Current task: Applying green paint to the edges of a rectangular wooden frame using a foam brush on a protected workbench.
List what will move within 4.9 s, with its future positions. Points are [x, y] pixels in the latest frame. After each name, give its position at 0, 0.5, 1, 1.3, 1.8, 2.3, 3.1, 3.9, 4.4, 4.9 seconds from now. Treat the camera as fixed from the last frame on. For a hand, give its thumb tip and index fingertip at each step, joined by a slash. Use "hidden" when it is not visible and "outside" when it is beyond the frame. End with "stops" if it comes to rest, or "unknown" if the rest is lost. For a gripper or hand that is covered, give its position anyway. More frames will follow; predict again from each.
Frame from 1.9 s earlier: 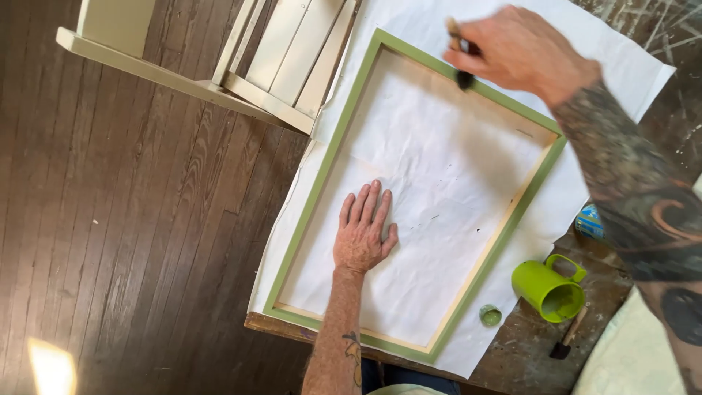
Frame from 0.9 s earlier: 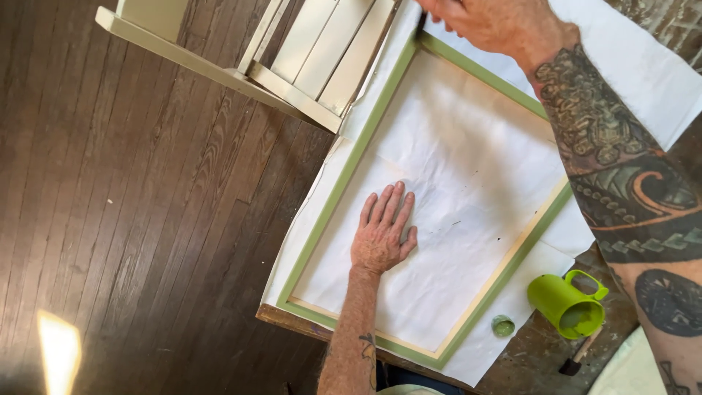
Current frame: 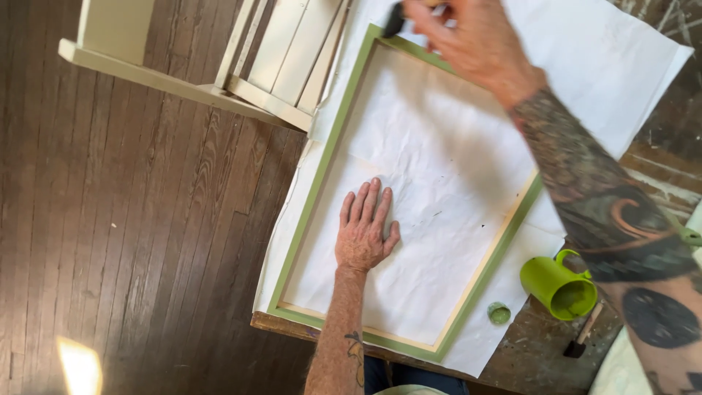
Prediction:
black foam brush with wooden handle: [415, 11] [567, 72] [587, 88] [672, 114] [623, 153] [603, 167] [578, 205] [599, 164] [570, 207] [561, 243]
right hand: [414, 4]/[421, 22] [560, 69]/[551, 76] [579, 84]/[573, 87] [669, 106]/[657, 107] [623, 151]/[621, 138] [602, 165]/[600, 157] [577, 204]/[579, 195] [593, 167]/[595, 156] [573, 205]/[570, 192] [559, 243]/[558, 234]

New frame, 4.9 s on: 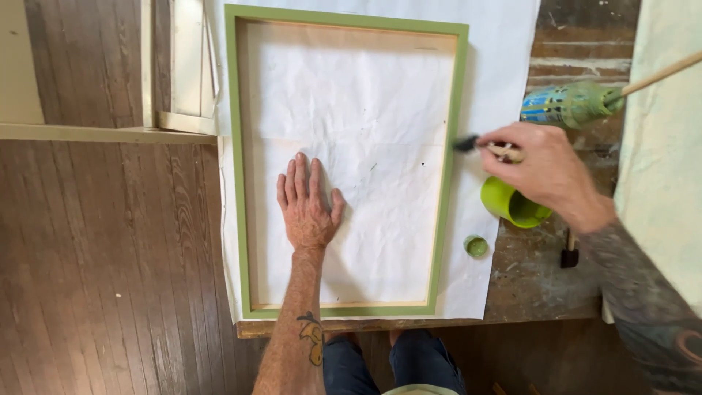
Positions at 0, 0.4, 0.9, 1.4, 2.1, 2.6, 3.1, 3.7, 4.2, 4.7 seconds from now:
black foam brush with wooden handle: [489, 148] [509, 15] [481, 185] [481, 142] [470, 196] [475, 231] [469, 318] [551, 202] [580, 204] [591, 231]
left hand: [334, 189]/[315, 158] [335, 189]/[316, 159] [336, 190]/[318, 157] [336, 189]/[318, 158] [334, 190]/[316, 159] [330, 216]/[320, 186] outside/[317, 382] [289, 392]/[286, 382] unknown
right hand: [486, 149]/[485, 141] [500, 16]/[499, 21] [477, 184]/[474, 178] [478, 162]/[484, 170] [470, 207]/[470, 214] [469, 247]/[469, 239] [467, 332]/[465, 313] [553, 200]/[548, 197] [584, 200]/[578, 197] [610, 229]/[605, 233]

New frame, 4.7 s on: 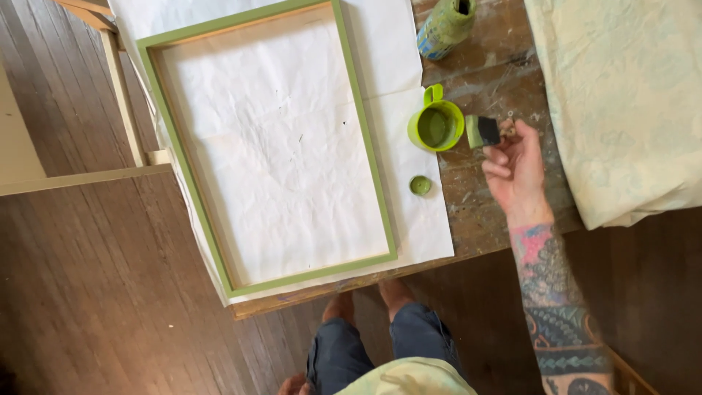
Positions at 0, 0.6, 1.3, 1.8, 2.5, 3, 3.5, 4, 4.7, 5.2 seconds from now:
black foam brush with wooden handle: [496, 131] [357, 310] [283, 307] [319, 308] [340, 301] [379, 314] [384, 301] stops
left hand: [308, 378]/[304, 373] [207, 368]/[211, 360] [166, 376]/[172, 372] [162, 371]/[168, 366] [160, 364]/[166, 361] [171, 358]/[175, 352] [173, 368]/[177, 358] stops
right hand: [513, 123]/[507, 128] [357, 301]/[356, 303] [276, 305]/[278, 302] [313, 303]/[315, 299] [334, 297]/[334, 294] [374, 311]/[381, 306] [378, 305]/[387, 294] [373, 303]/[380, 294] [381, 304]/[392, 294] [376, 305]/[386, 294]

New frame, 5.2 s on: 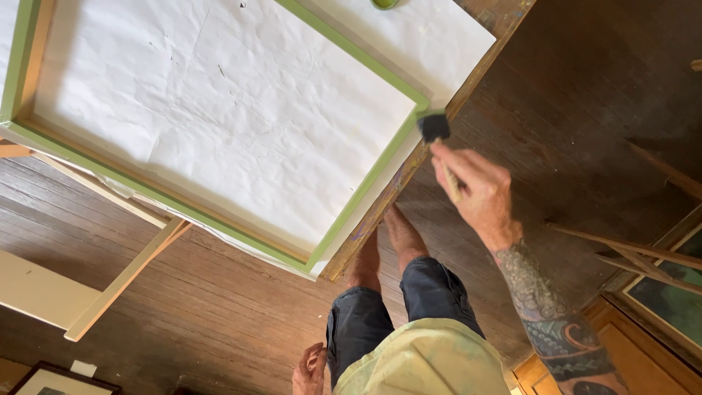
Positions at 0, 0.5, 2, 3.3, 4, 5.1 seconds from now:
black foam brush with wooden handle: [443, 157] [452, 146] [437, 162] [365, 241] [351, 252] [322, 305]
left hand: [322, 351]/[323, 345] [323, 352]/[324, 345] [292, 359]/[294, 355] [282, 369]/[285, 362] [281, 375]/[284, 367] [281, 381]/[285, 372]
right hand: [437, 167]/[437, 147] [444, 155]/[447, 138] [431, 168]/[429, 153] [366, 248]/[356, 243] [355, 262]/[342, 250] [323, 307]/[311, 302]

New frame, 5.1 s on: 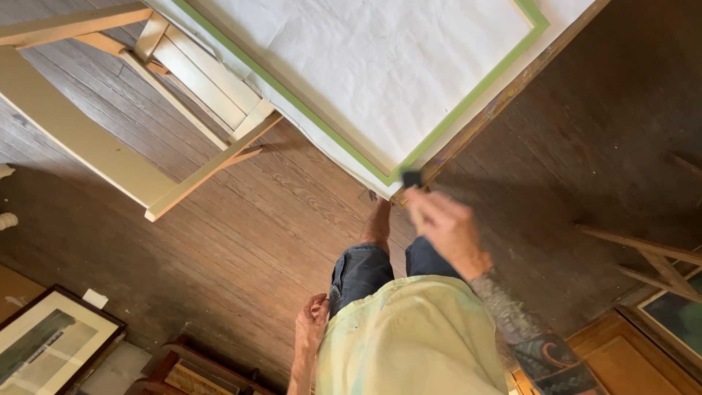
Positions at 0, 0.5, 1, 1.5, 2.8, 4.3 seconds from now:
black foam brush with wooden handle: [416, 199] [434, 183] [420, 190] [398, 211] [413, 201] [566, 60]
left hand: [327, 301]/[328, 297] [324, 301]/[326, 297] [323, 302]/[325, 297] [325, 301]/[327, 298] [324, 300]/[325, 297] [336, 288]/[337, 285]
right hand: [415, 203]/[406, 194] [427, 188]/[426, 175] [419, 199]/[415, 183] [394, 219]/[390, 207] [409, 210]/[406, 196] [553, 65]/[561, 48]

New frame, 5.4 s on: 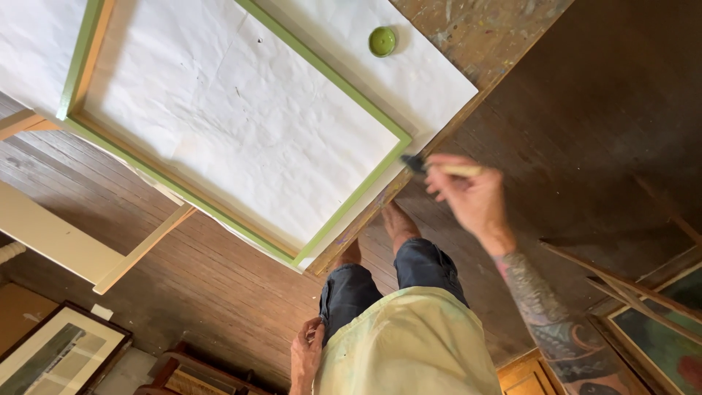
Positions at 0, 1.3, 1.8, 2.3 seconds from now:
black foam brush with wooden handle: [440, 168] outside outside [260, 23]
right hand: [432, 175]/[430, 160] outside outside [254, 5]/[251, 14]

